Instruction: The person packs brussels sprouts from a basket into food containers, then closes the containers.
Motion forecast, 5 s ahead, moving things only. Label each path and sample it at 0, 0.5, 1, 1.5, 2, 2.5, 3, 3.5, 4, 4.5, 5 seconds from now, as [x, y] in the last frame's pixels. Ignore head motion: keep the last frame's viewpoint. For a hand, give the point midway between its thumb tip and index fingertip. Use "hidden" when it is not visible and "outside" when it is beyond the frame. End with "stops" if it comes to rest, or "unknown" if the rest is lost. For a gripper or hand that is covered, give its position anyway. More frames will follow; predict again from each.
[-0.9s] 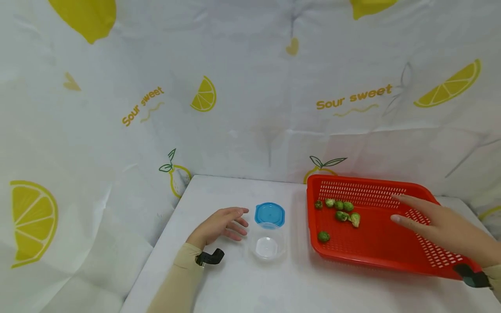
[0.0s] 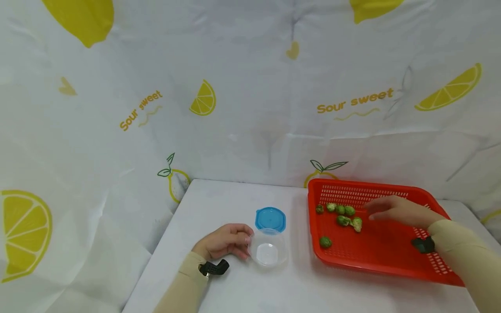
pale green brussels sprout: [357, 224] [357, 224] [356, 223] [355, 224] [355, 224] [360, 226] [372, 221] [353, 224] [289, 230] [261, 242] [257, 250]
right hand: [374, 215] [367, 219] [365, 219] [364, 221] [363, 222] [368, 223] [381, 220] [359, 223] [295, 230] [267, 241] [262, 251]

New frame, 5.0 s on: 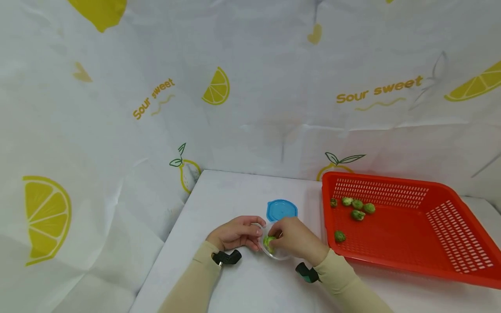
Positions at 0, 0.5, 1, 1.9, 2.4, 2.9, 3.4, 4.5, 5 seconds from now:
round green brussels sprout: [369, 209] [369, 209] [369, 209] [369, 209] [369, 208] [369, 208] [377, 208] [306, 225] [284, 238]
right hand: [275, 244] [281, 240] [343, 213] [382, 206] [379, 208] [378, 209] [385, 210] [312, 228] [289, 241]

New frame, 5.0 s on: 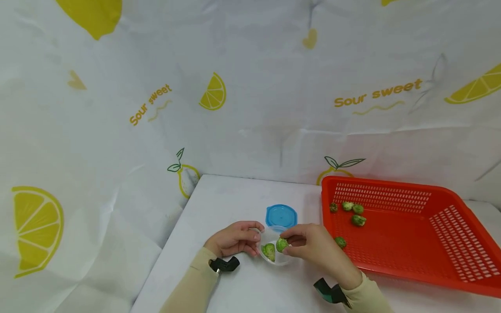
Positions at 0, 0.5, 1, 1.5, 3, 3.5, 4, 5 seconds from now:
right hand: [287, 247] [285, 250] [285, 252] [284, 252] [368, 214] [367, 219] [365, 221] [368, 214]

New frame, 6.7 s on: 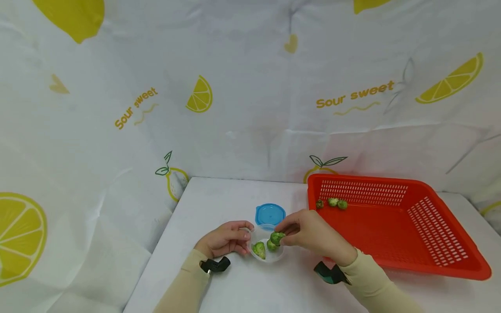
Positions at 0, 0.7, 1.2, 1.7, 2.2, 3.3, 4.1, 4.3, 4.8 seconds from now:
leafy green brussels sprout: [276, 237] [269, 246] [270, 255] stops
dark green brussels sprout: [326, 238] [326, 238] [326, 238] [326, 238] [326, 238] [326, 238] [326, 237] [327, 236] [335, 222]
right hand: [283, 239] [274, 247] [274, 246] [296, 226] [332, 215] [332, 235] [332, 236] [334, 235] [342, 224]

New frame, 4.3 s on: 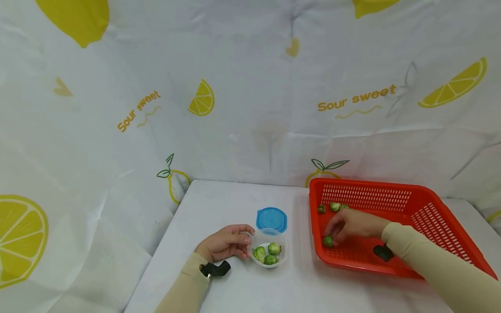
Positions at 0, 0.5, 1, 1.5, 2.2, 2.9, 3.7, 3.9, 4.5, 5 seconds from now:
dark green brussels sprout: [329, 241] [336, 227] [346, 224] [339, 223] [283, 229] [262, 235] [264, 241] stops
right hand: [335, 240] [344, 229] [354, 225] [346, 225] [289, 229] [268, 236] [270, 233] [277, 227] [332, 205] [354, 207]

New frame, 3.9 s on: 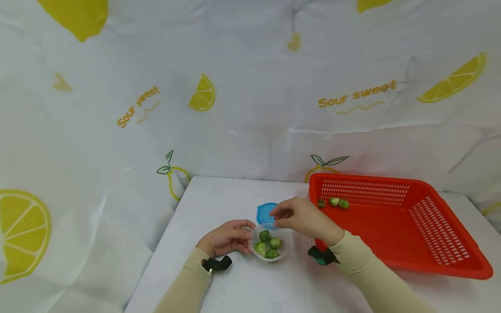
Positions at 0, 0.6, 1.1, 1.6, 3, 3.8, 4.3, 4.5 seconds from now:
light green brussels sprout: [344, 204] [344, 204] [344, 204] [344, 205] [345, 205] [350, 205] [325, 213] [306, 220]
right hand: [279, 222] [333, 200] [354, 202] [355, 204] [353, 206] [356, 208] [332, 216] [314, 222]

